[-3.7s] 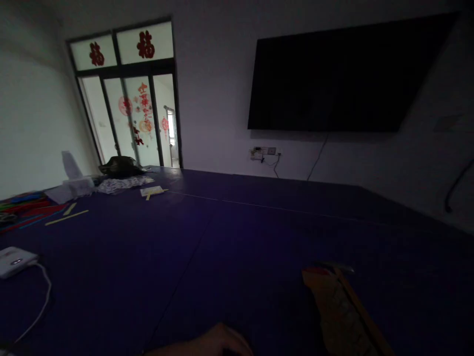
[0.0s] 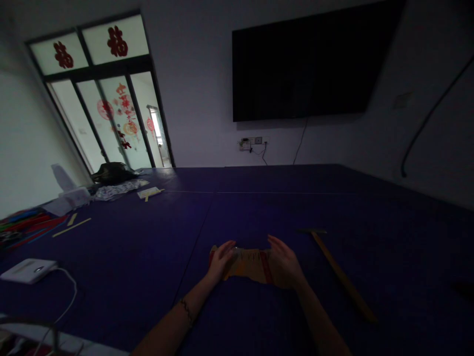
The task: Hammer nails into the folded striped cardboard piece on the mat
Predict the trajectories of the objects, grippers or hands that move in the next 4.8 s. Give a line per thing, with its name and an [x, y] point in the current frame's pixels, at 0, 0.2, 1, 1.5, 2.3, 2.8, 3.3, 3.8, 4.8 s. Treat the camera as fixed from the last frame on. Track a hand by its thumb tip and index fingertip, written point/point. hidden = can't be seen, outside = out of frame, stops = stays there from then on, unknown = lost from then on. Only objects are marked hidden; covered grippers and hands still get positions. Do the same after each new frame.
left hand: [232, 251]/[232, 242] [234, 255]/[233, 244] [227, 246]/[232, 245] [225, 244]/[227, 248] [241, 257]/[240, 264] [240, 256]/[242, 262] [225, 243]/[229, 249] [238, 241]/[237, 249] [239, 240]/[239, 252]
right hand: [272, 248]/[269, 238] [272, 247]/[265, 245] [269, 252]/[262, 250] [268, 251]/[262, 250] [264, 255]/[260, 254] [263, 254]/[259, 253] [258, 258]/[255, 257] stops

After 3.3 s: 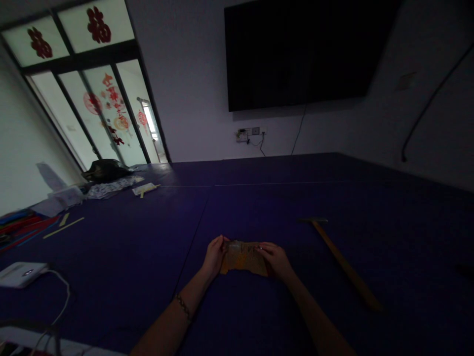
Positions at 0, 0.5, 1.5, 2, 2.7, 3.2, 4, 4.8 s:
left hand: [223, 236]/[228, 243] [237, 234]/[236, 243] [237, 233]/[238, 245] [252, 252]/[251, 252] [241, 236]/[242, 242] [249, 246]/[255, 246] [192, 226]/[191, 229] [183, 241]/[181, 243]
right hand: [258, 250]/[254, 250] [259, 248]/[254, 248] [257, 249]/[254, 247] [262, 241]/[257, 241] [259, 241]/[254, 241] [252, 250]/[249, 255] stops

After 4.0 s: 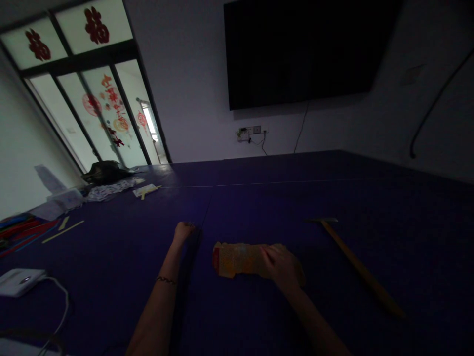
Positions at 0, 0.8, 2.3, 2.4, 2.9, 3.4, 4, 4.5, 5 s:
brown cardboard piece with red stripes: [253, 260] [253, 260] [253, 260] [256, 262] [258, 283] [245, 256] [171, 228] [168, 233] [165, 238]
left hand: [195, 228]/[195, 231] [186, 244]/[184, 246] [177, 278]/[174, 274] [177, 277]/[172, 272] [195, 281]/[196, 273] [252, 295]/[238, 278] [167, 249]/[163, 240] unknown
right hand: [262, 250]/[258, 253] [262, 251]/[259, 258] [263, 250]/[257, 250] [261, 252]/[257, 243] [254, 270]/[266, 259] [251, 251]/[243, 251] [247, 251]/[245, 252] [250, 251]/[249, 253] [320, 261]/[325, 258]

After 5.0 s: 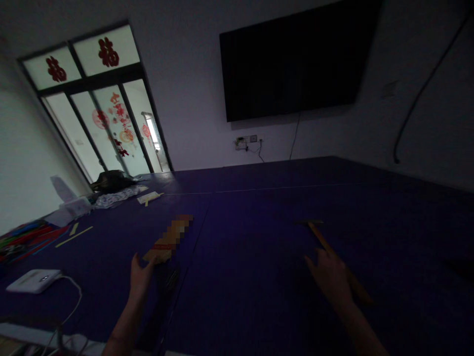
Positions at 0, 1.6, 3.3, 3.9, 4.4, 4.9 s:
wooden-handled hammer: [335, 259] [182, 239] [188, 240] stops
left hand: [154, 254]/[144, 248] [192, 232]/[189, 233] [223, 244]/[222, 238] [259, 300]/[265, 280] [258, 308]/[262, 276] [258, 305]/[263, 276]

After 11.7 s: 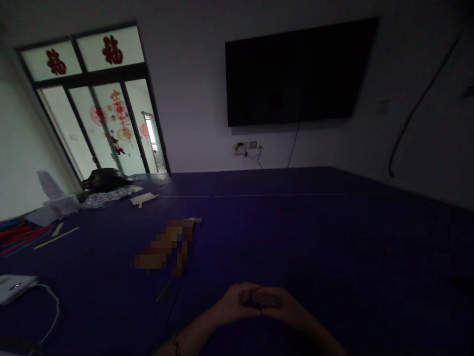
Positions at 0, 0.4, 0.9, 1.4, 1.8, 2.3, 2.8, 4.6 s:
left hand: [261, 322]/[265, 294] [262, 321]/[266, 295] [261, 321]/[265, 293] [262, 322]/[266, 294] [261, 321]/[266, 294] [262, 322]/[266, 296] [262, 321]/[266, 296] [164, 241]/[161, 242]

